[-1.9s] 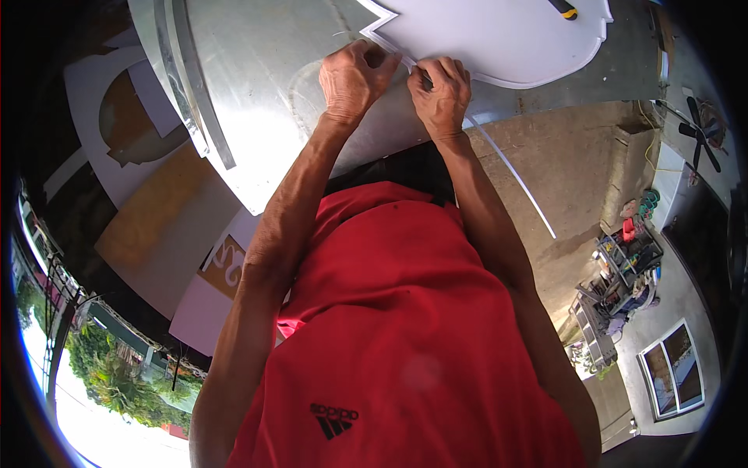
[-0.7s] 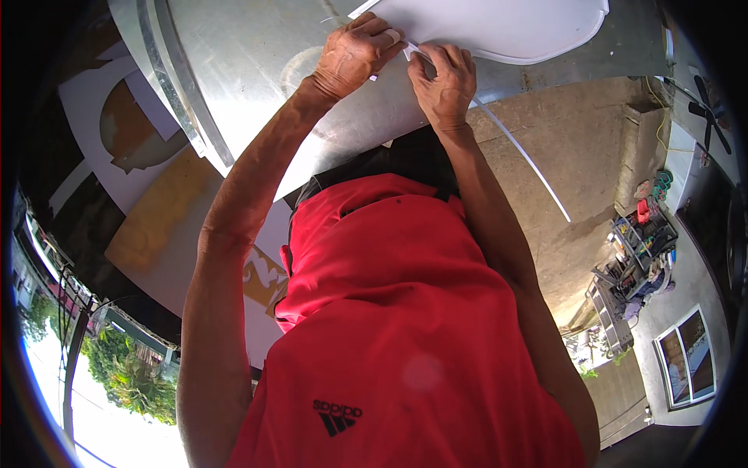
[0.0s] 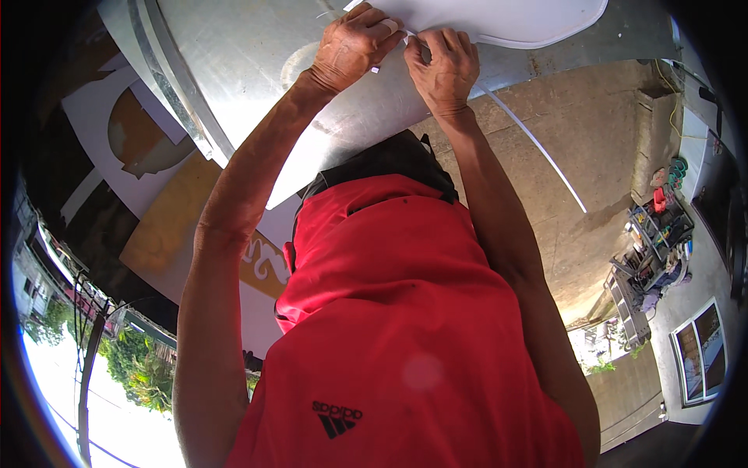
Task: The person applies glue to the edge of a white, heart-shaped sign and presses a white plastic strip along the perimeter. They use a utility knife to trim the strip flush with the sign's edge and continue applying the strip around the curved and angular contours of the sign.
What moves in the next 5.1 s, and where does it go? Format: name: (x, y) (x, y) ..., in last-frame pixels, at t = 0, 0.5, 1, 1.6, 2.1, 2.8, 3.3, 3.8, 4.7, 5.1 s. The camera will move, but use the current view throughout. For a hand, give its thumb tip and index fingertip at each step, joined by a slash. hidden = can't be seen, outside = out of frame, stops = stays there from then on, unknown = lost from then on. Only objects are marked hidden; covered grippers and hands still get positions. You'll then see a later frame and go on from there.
long white plastic strip: (500, 103) (495, 109) (413, 37) (485, 132) (483, 127) (485, 123) (462, 130) (413, 47) (412, 39) (412, 38)

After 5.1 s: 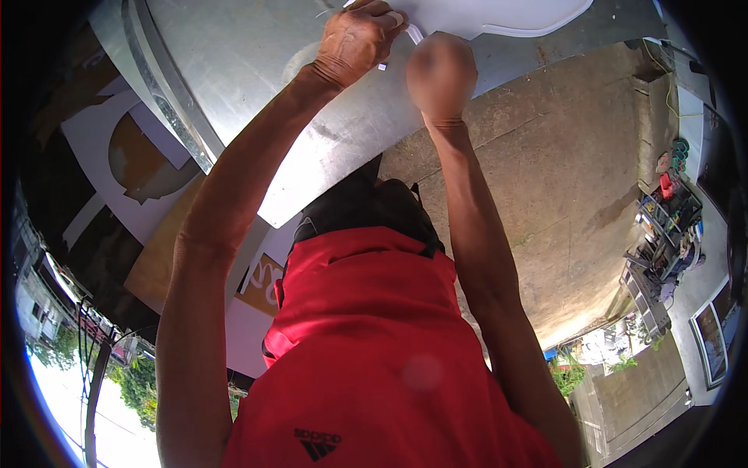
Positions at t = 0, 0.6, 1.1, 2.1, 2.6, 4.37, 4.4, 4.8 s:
long white plastic strip: (416, 35) (415, 34) (414, 34) (416, 35) (409, 29) (459, 115) stops
left hand: (399, 24)/(395, 20) (382, 71)/(397, 43) (403, 80)/(411, 47) (389, 67)/(406, 37) (403, 70)/(422, 38) (404, 88)/(422, 48) stops
right hand: (424, 50)/(430, 50) (422, 52)/(428, 52) (420, 51)/(427, 53) (422, 51)/(428, 52) (421, 51)/(427, 49) outside stops

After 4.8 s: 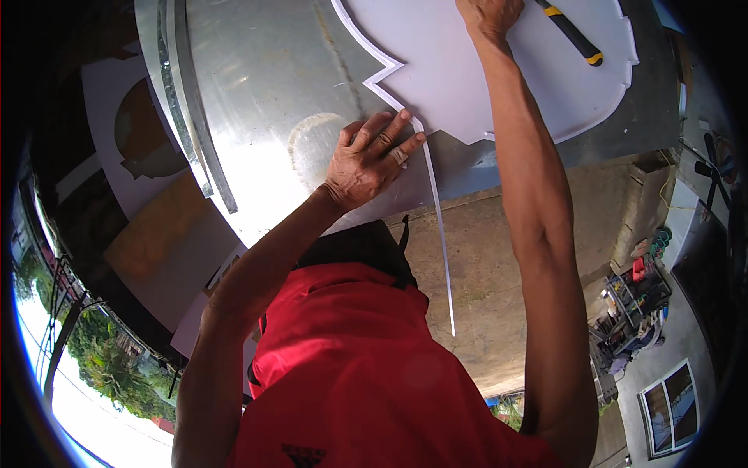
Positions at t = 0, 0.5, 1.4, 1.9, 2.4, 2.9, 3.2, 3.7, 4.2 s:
small white glue bottle: (491, 33) (504, 112) (501, 122) (493, 118) (491, 112) (490, 111) (491, 111) (490, 110) (501, 122)
right hand: outside (498, 119)/(505, 97) (500, 137)/(488, 111) (491, 123)/(495, 107) (483, 117)/(488, 100) (482, 115)/(487, 101) (484, 115)/(488, 102) (483, 113)/(486, 102) (493, 125)/(496, 112)

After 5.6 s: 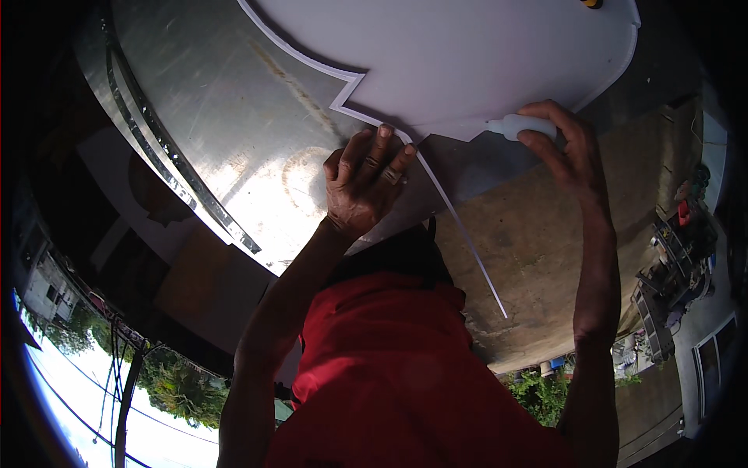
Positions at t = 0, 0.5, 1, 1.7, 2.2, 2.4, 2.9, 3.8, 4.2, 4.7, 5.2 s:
long white plastic strip: hidden (455, 212) (455, 214) (456, 214) (459, 217) (456, 218) (463, 221) (465, 220) (466, 223) (459, 201) (408, 132)
small white glue bottle: (526, 128) (528, 135) (500, 112) (520, 104) (553, 38) (541, 21) (551, 15) (543, 38) stops
right hand: (523, 132)/(524, 115) (526, 140)/(526, 120) (494, 116)/(498, 97) (525, 106)/(517, 87) (550, 44)/(553, 23) (533, 26)/(547, 11) (528, 15)/(544, 8) (420, 114)/(439, 115) (421, 111)/(438, 116) (411, 116)/(430, 118) (403, 118)/(421, 124)

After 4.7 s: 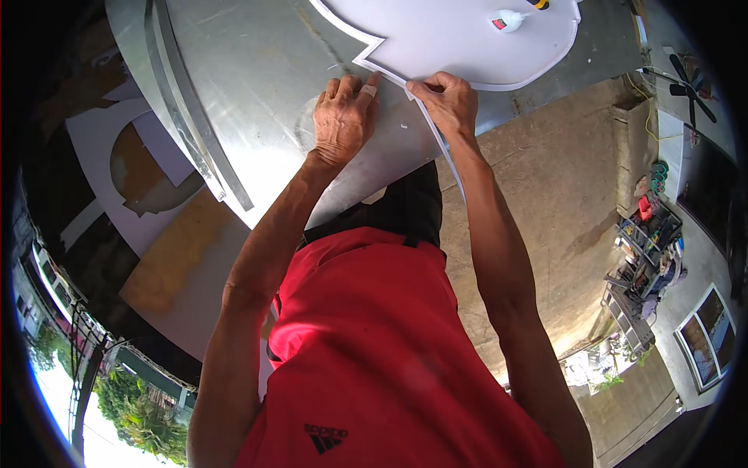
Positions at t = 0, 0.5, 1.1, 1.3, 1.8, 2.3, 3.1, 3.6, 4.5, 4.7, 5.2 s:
long white plastic strip: (446, 154) (404, 97) (405, 95) (403, 92) (409, 93) stops
left hand: (374, 99)/(379, 75) (370, 91)/(364, 75) (379, 70)/(354, 74) (379, 75)/(358, 74) (394, 93)/(399, 85) (400, 89)/(402, 79) (403, 88)/(401, 80) (405, 86)/(403, 77) (411, 86)/(404, 77) (411, 86)/(405, 77) (403, 84)/(403, 74)
right hand: (408, 85)/(420, 90) (401, 85)/(414, 94) (407, 88)/(418, 96) (405, 88)/(415, 94) (415, 103)/(421, 95) stops

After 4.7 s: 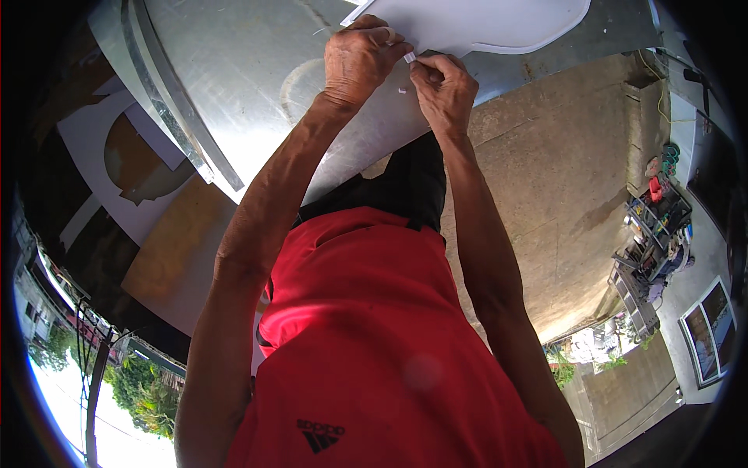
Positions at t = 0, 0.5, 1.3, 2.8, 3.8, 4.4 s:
long white plastic strip: (410, 57) (411, 56) (412, 58) (432, 165) (424, 165) (387, 46)
left hand: (409, 48)/(402, 38) (400, 46)/(399, 36) (403, 45)/(400, 34) (397, 38)/(380, 33) (383, 46)/(371, 40) (402, 58)/(395, 49)
right hand: (415, 64)/(420, 62) (416, 68)/(418, 63) (412, 67)/(417, 62) (463, 228)/(461, 211) (514, 205)/(513, 193) outside

